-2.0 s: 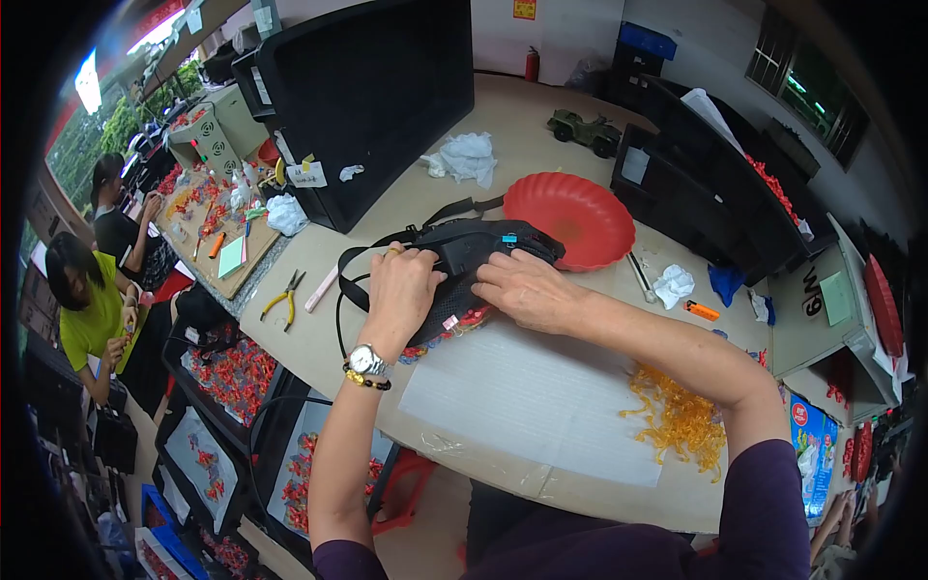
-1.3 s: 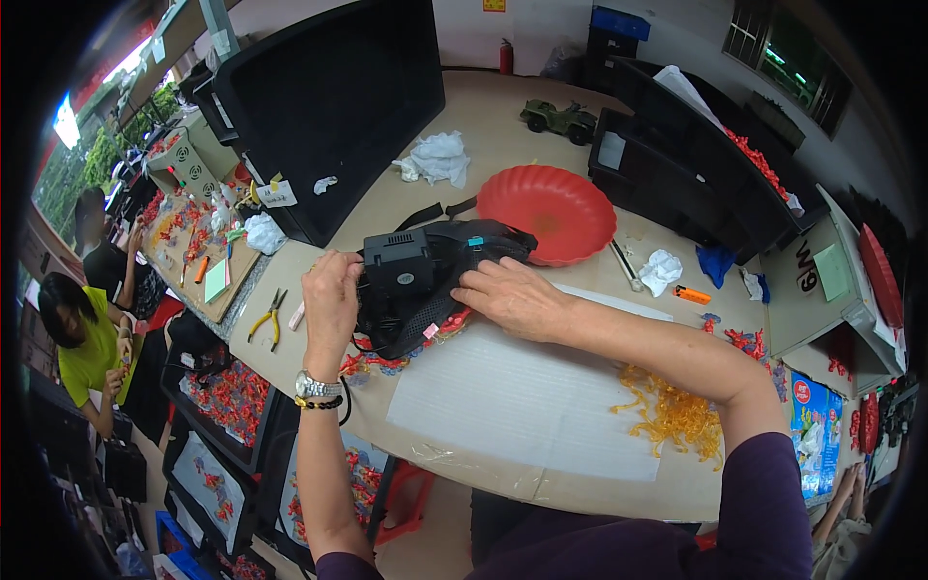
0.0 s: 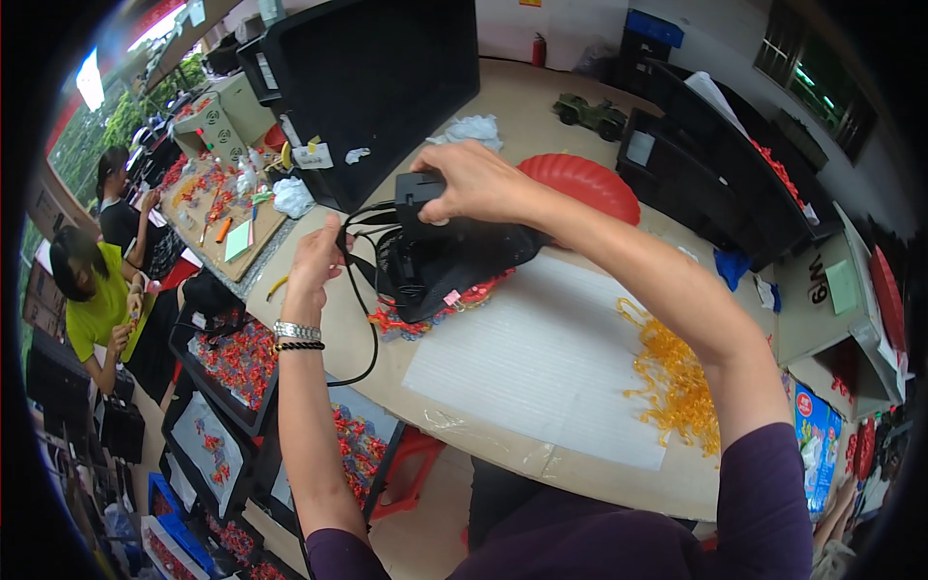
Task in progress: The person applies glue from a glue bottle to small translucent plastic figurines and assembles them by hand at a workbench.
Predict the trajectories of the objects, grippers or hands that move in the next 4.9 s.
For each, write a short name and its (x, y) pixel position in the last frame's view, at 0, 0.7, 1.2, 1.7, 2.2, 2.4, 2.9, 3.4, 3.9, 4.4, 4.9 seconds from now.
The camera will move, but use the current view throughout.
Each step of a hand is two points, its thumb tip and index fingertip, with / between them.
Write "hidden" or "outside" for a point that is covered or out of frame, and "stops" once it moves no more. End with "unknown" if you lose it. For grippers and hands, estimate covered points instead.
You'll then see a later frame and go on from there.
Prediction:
black waist bag: (452, 264) (452, 264) (452, 264) (436, 270) (438, 271) (432, 272) (432, 262) (432, 276) (423, 277) (434, 267) (450, 252)
black electronic box: (422, 203) (390, 203) (380, 223) (387, 223) (388, 231) (379, 221) (381, 222) (406, 234) (412, 230) (418, 226) (424, 222)
black cable: (371, 328) (383, 338) (377, 356) (322, 278) (371, 380) stops
left hand: (336, 214)/(349, 241) (328, 223)/(333, 229) (357, 221)/(358, 226) (387, 261)/(394, 228) (394, 260)/(387, 216) (388, 242)/(376, 211) (391, 236)/(372, 209) (421, 259)/(400, 232) (424, 236)/(408, 208) (417, 229)/(396, 210) (427, 228)/(407, 209)
right hand: (431, 213)/(424, 173) (421, 210)/(398, 179) (400, 232)/(388, 198) (402, 245)/(408, 220) (400, 250)/(399, 155) (415, 235)/(412, 149) (459, 254)/(447, 250) (452, 216)/(435, 161) (461, 220)/(387, 173) (496, 226)/(421, 204) (547, 288)/(490, 248)

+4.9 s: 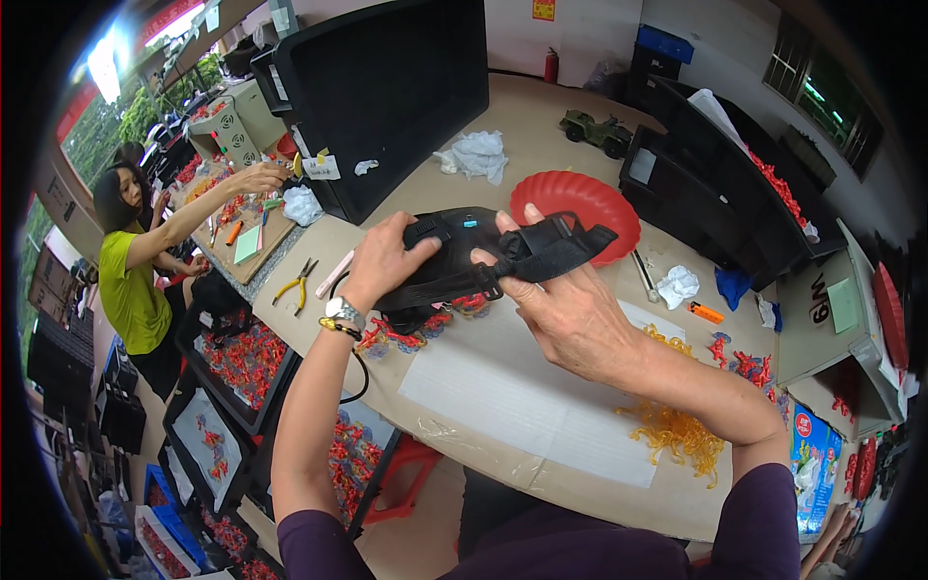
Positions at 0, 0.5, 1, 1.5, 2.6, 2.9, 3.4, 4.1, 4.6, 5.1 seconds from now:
black waist bag: (444, 265) (447, 263) (429, 280) (429, 277) (436, 263) (441, 258) (437, 264) (426, 284) (432, 275) (432, 277)
black electronic box: (426, 235) (425, 238) (404, 243) (406, 253) (429, 257) (404, 264) hidden hidden hidden hidden
left hand: (428, 241)/(409, 222) (393, 217)/(387, 213) (387, 227)/(381, 228) (394, 227)/(392, 224) (375, 238)/(370, 234) (377, 252)/(375, 243) (381, 250)/(379, 246) (411, 289)/(393, 285) (416, 292)/(396, 283) (408, 287)/(400, 283)
right hand: (538, 303)/(480, 263) (565, 378)/(546, 343) (437, 268)/(413, 246) (428, 248)/(426, 243) (442, 302)/(438, 296) (425, 296)/(421, 286) (404, 267)/(406, 253) (393, 261)/(397, 250) (435, 244)/(433, 238) (420, 264)/(420, 259)

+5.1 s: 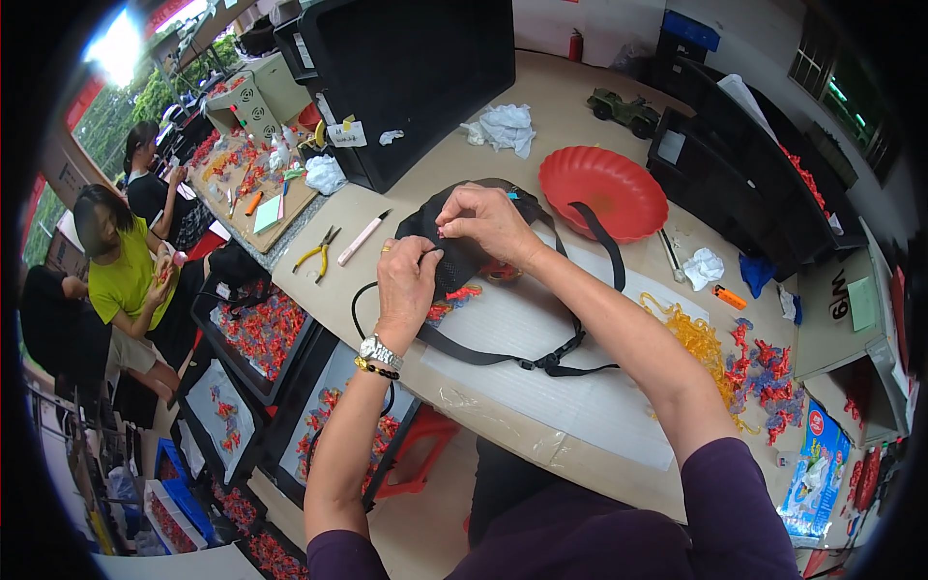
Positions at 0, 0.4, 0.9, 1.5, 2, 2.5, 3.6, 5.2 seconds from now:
left hand: (435, 253)/(428, 250) (427, 246)/(424, 243) (419, 239)/(416, 239) (415, 257)/(409, 243) (501, 396)/(503, 398) (443, 373)/(413, 348) (394, 272)/(374, 274) (335, 273)/(329, 269)
right hand: (449, 230)/(450, 225) (441, 227)/(443, 225) (432, 238)/(439, 226) (553, 210)/(542, 214) (591, 326)/(586, 320) (549, 185)/(543, 160) (514, 105)/(504, 99) (467, 158)/(448, 146)

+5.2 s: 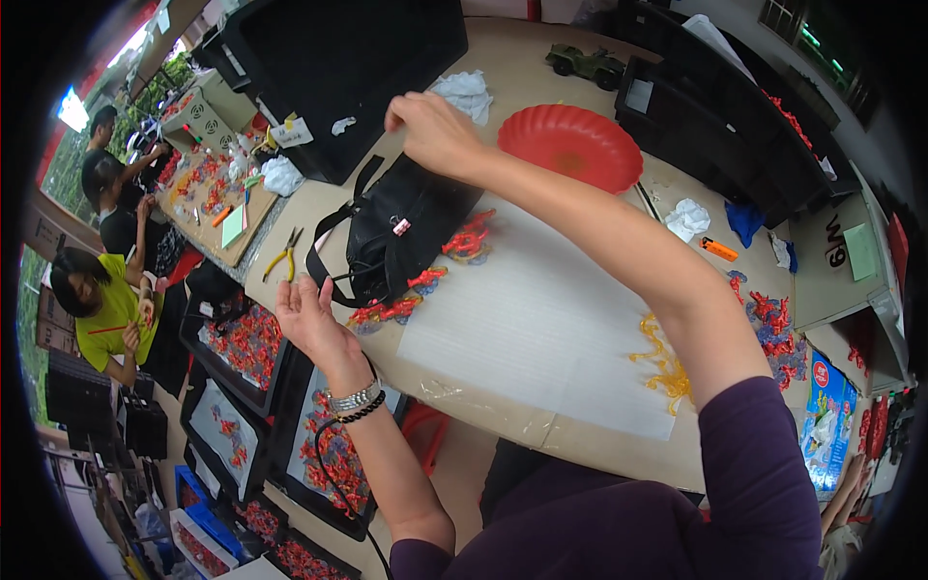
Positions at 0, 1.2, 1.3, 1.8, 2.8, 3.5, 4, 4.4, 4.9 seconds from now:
black waist bag: (407, 222) (395, 232) (391, 219) (408, 179) (415, 175) (415, 175) (404, 176) (402, 179) (359, 241)
black cable: (373, 371) (373, 371) (373, 371) (373, 371) (373, 371) (373, 371) (324, 339) (349, 333) (391, 396)
bunch of red, blue and yellow figurines: (426, 280) (406, 303) (408, 304) (423, 283) (491, 243) (524, 255) (507, 264) stops
left hand: (299, 276)/(295, 273) (414, 323)/(377, 314) (417, 321)/(378, 307) (436, 304)/(401, 275) (471, 267)/(463, 239) (527, 277)/(504, 234) (383, 301)/(352, 271) (345, 347)/(343, 332) (368, 432)/(368, 414)
right hand: (419, 135)/(397, 126) (394, 227)/(388, 214) (380, 211)/(379, 197) (382, 184)/(380, 159) (513, 257)/(505, 222) (551, 268)/(544, 237) (416, 184)/(402, 154) (439, 170)/(431, 158) (398, 193)/(392, 189)

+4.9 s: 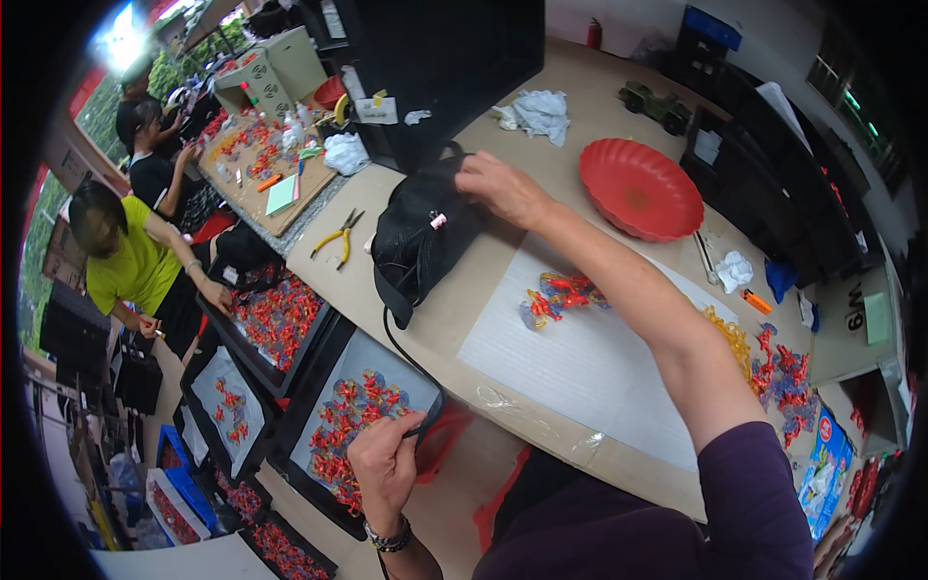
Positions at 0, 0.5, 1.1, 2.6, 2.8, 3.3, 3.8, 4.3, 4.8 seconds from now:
black waist bag: (425, 236) (440, 208) stops
black cable: (438, 399) (448, 378) (449, 358) stops
small white glue bottle: hidden hidden (810, 472) (756, 399) (775, 404) (738, 481) (755, 461) (735, 476) (722, 476)
red figurine with translucent blue base: hidden hidden (772, 403) (773, 393) (774, 398) (746, 443) (726, 443) (704, 444) (698, 452)
left hand: (411, 434)/(416, 415) (454, 440)/(416, 378) (644, 448)/(658, 440) (720, 447)/(752, 410) (727, 465)/(738, 442) (733, 440)/(733, 429) (715, 442)/(714, 425) (692, 447)/(690, 432) (688, 457)/(683, 439)
right hand: (473, 195)/(470, 191) (638, 171)/(627, 154) (804, 474)/(810, 477) (748, 404)/(758, 402) (762, 406)/(767, 408) (726, 470)/(741, 463) (743, 468)/(760, 452) (728, 483)/(748, 473) (716, 483)/(734, 474)

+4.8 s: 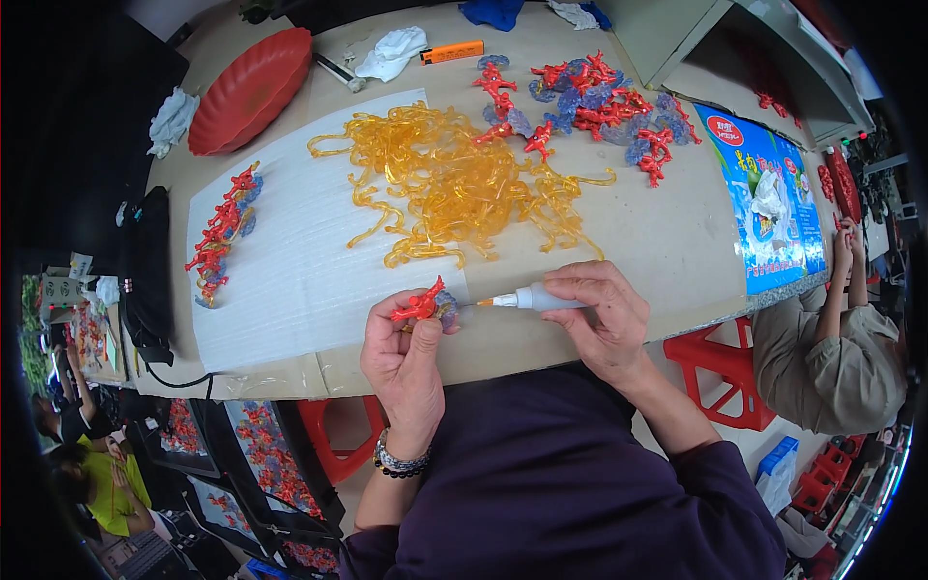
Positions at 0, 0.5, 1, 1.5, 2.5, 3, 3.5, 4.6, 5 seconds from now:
small white glue bottle: (539, 297) (534, 300) (533, 300) (534, 300) (541, 301) (530, 300) (525, 298) (548, 291) (727, 213)
red figurine with translucent blue base: (425, 306) (437, 309) (439, 309) (436, 309) (450, 296) (455, 298) (456, 297) (460, 294) (447, 304)
left hand: (429, 317)/(417, 294) (442, 321)/(423, 296) (444, 323)/(427, 297) (441, 320)/(425, 296) (421, 293)/(458, 293) (426, 291)/(462, 302) (428, 291)/(462, 304) (430, 291)/(463, 282) (417, 297)/(446, 285)
right hand: (544, 310)/(554, 286) (546, 306)/(550, 290) (544, 308)/(549, 288) (545, 308)/(551, 290) (550, 307)/(560, 289) (549, 305)/(551, 292) (547, 311)/(545, 291) (564, 297)/(569, 281) (698, 204)/(712, 181)

